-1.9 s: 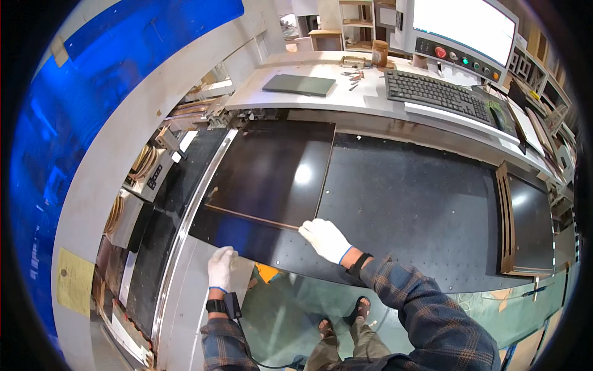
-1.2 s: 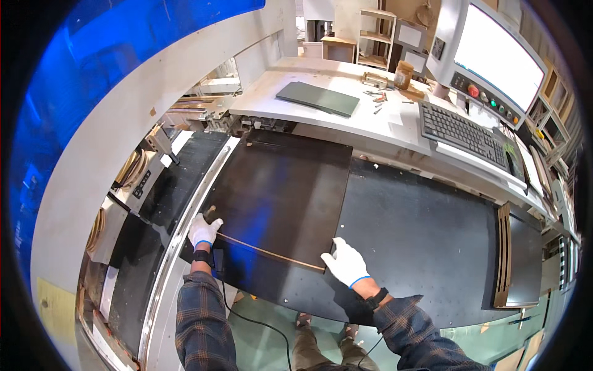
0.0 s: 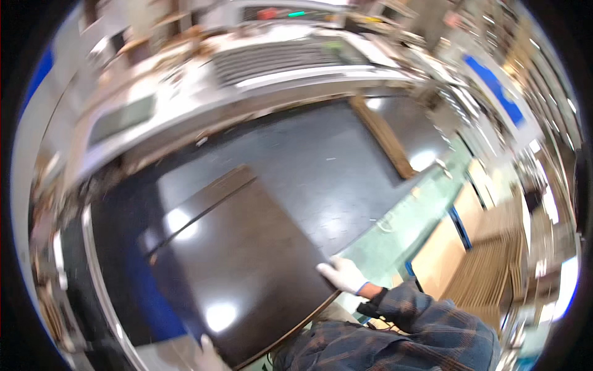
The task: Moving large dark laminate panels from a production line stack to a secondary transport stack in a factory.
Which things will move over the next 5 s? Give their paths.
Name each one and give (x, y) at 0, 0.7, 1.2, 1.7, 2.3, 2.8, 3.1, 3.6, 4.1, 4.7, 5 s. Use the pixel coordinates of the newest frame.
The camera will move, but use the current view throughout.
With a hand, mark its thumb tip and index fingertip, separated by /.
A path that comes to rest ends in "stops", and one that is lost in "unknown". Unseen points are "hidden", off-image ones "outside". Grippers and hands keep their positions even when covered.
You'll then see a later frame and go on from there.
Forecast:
dark grooved laminate panel: (239, 264) (404, 207) (413, 152) (412, 128) hidden hidden hidden hidden hidden (416, 123) (416, 123)
left hand: (201, 337)/(207, 332) (328, 251)/(333, 260) (371, 180)/(374, 190) (389, 149)/(379, 149) (406, 138)/(393, 140) (469, 251)/(462, 244) (453, 306)/(448, 303) outside outside outside outside
right hand: (320, 266)/(328, 266) (445, 243)/(442, 247) (450, 179)/(448, 186) (440, 147)/(440, 149) (443, 277)/(441, 277) outside outside outside outside outside (334, 354)/(339, 369)

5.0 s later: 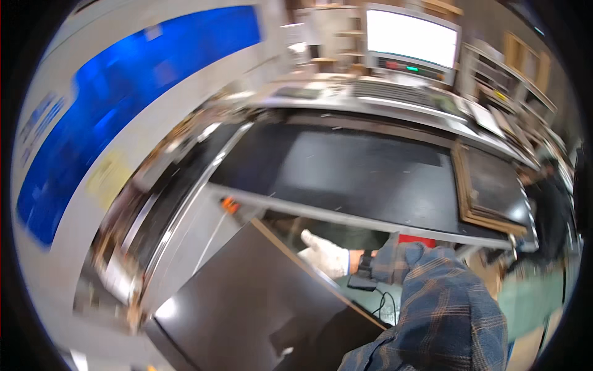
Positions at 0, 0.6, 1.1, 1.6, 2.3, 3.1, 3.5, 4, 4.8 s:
dark laminate panel: (259, 311) (254, 172) (237, 140) (238, 143) (235, 143) (236, 133) (233, 132) (237, 139) (236, 135)
left hand: (185, 338)/(195, 336) (150, 233)/(157, 234) (209, 203)/(204, 193) (216, 181)/(205, 174) (216, 185)/(211, 176) (224, 172)/(220, 162) (231, 172)/(228, 162) (240, 173)/(237, 164) (237, 175)/(233, 166)
right hand: (296, 245)/(284, 266) (301, 197)/(299, 190) (243, 160)/(246, 160) (227, 172)/(224, 177) (268, 176)/(272, 161) (247, 173)/(253, 160) (252, 161)/(261, 150) (269, 145)/(275, 142) (264, 148)/(267, 145)

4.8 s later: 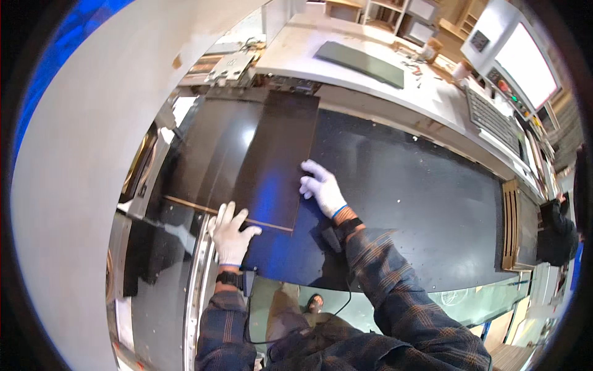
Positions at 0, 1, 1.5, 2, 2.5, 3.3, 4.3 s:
dark laminate panel: (246, 158) hidden hidden hidden (380, 164) stops
blue air blow gun: hidden (523, 282) (523, 282) (520, 284) (549, 270) (541, 213) (556, 248)
left hand: (258, 231)/(244, 212) (424, 250)/(421, 236) (491, 265)/(489, 255) (506, 256)/(501, 243) (504, 247)/(499, 247) (508, 178)/(502, 173) (502, 178)/(496, 174)
right hand: (303, 179)/(303, 165) (453, 319)/(448, 313) (505, 307)/(504, 303) (513, 285)/(512, 284) (542, 275)/(542, 268) (539, 218)/(539, 216) (554, 257)/(554, 256)

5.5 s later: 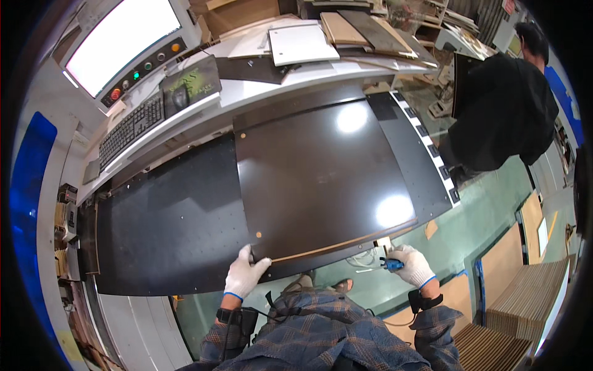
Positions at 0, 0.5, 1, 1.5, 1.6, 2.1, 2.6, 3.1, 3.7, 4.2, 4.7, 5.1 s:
dark grooved laminate panel: (320, 176) (321, 175) (324, 179) (325, 166) (312, 137) (296, 52) (329, 181) (319, 174) (326, 174) (327, 167) (341, 175) (331, 178)
small stack of dark laminate panels: (327, 206) (327, 206) (327, 206) (327, 206) (327, 206) (327, 206) (327, 206) (327, 206) (327, 206) (327, 206) (327, 206) (326, 226)
left hand: (268, 260)/(252, 250) (268, 272)/(252, 249) (270, 273)/(247, 257) (189, 244)/(182, 223) (164, 202)/(158, 183) (195, 103)/(193, 95) (252, 176)/(252, 194) (247, 168)/(239, 186) (238, 216)/(242, 210) (229, 233)/(226, 220) (260, 251)/(252, 230) (259, 254)/(243, 246)
right hand: (391, 269)/(389, 259) (411, 215)/(418, 208) (419, 208)/(423, 212) (481, 165)/(454, 137) (462, 132)/(443, 104) (410, 71)/(409, 65) (396, 149)/(404, 157) (367, 132)/(384, 144) (399, 211)/(409, 199) (391, 212)/(396, 206) (407, 229)/(411, 213) (399, 222)/(411, 210)

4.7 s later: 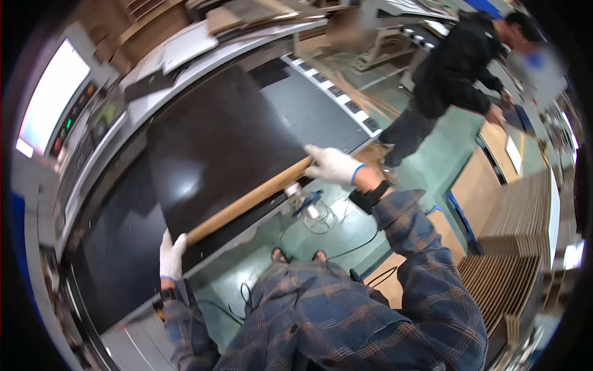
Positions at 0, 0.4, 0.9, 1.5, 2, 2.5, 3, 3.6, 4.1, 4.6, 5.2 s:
dark grooved laminate panel: (222, 148) (217, 153) (215, 151) (220, 152) (203, 153) (209, 153) (209, 155) (224, 135) (214, 151) (214, 151) (210, 154)
small stack of dark laminate panels: (252, 201) (242, 206) (240, 208) (245, 208) (235, 209) (231, 214) (231, 215) (256, 142) (236, 215) hidden hidden
left hand: (184, 242)/(174, 226) (188, 247)/(174, 245) (186, 245)/(174, 245) (191, 245)/(180, 241) (181, 252)/(167, 242) (181, 255)/(171, 255) (182, 255)/(173, 257) (182, 255)/(182, 259) (180, 261)/(180, 261) (148, 206)/(163, 209) (163, 172)/(164, 174)
right hand: (307, 174)/(308, 158) (298, 171)/(308, 156) (300, 172)/(308, 158) (304, 176)/(312, 163) (292, 179)/(299, 172) (293, 181)/(295, 171) (293, 181)/(295, 171) (297, 186)/(296, 177) (350, 145)/(356, 134) (269, 192)/(281, 138) (268, 88)/(282, 86)

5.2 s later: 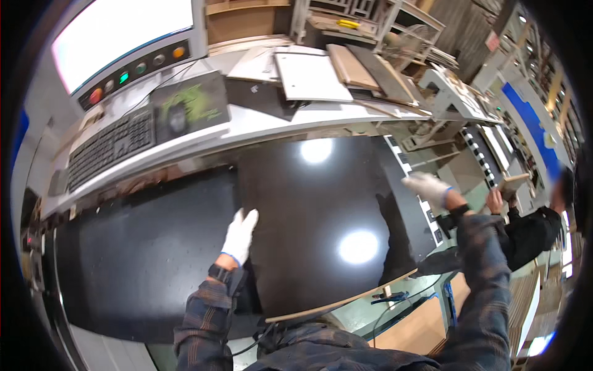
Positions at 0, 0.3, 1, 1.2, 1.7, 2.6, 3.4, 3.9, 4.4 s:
dark grooved laminate panel: (324, 223) (324, 215) (367, 198) (364, 201) (369, 204) (358, 209) (303, 256) (289, 317) (294, 324)
small stack of dark laminate panels: hidden hidden (298, 203) (300, 199) (291, 194) hidden (334, 239) (328, 287) hidden
left hand: (252, 213)/(242, 209) (238, 202)/(243, 203) (203, 200)/(206, 211) (195, 203)/(198, 213) (202, 195)/(202, 209) (240, 219)/(239, 229) (194, 212)/(198, 222) (191, 226)/(196, 230) (182, 228)/(184, 227)
right hand: (404, 187)/(406, 184) (378, 196)/(366, 198) (375, 213)/(369, 202) (379, 210)/(373, 199) (375, 210)/(368, 201) (380, 204)/(375, 195) (324, 298)/(339, 282) (300, 347)/(313, 331) (295, 355)/(311, 333)

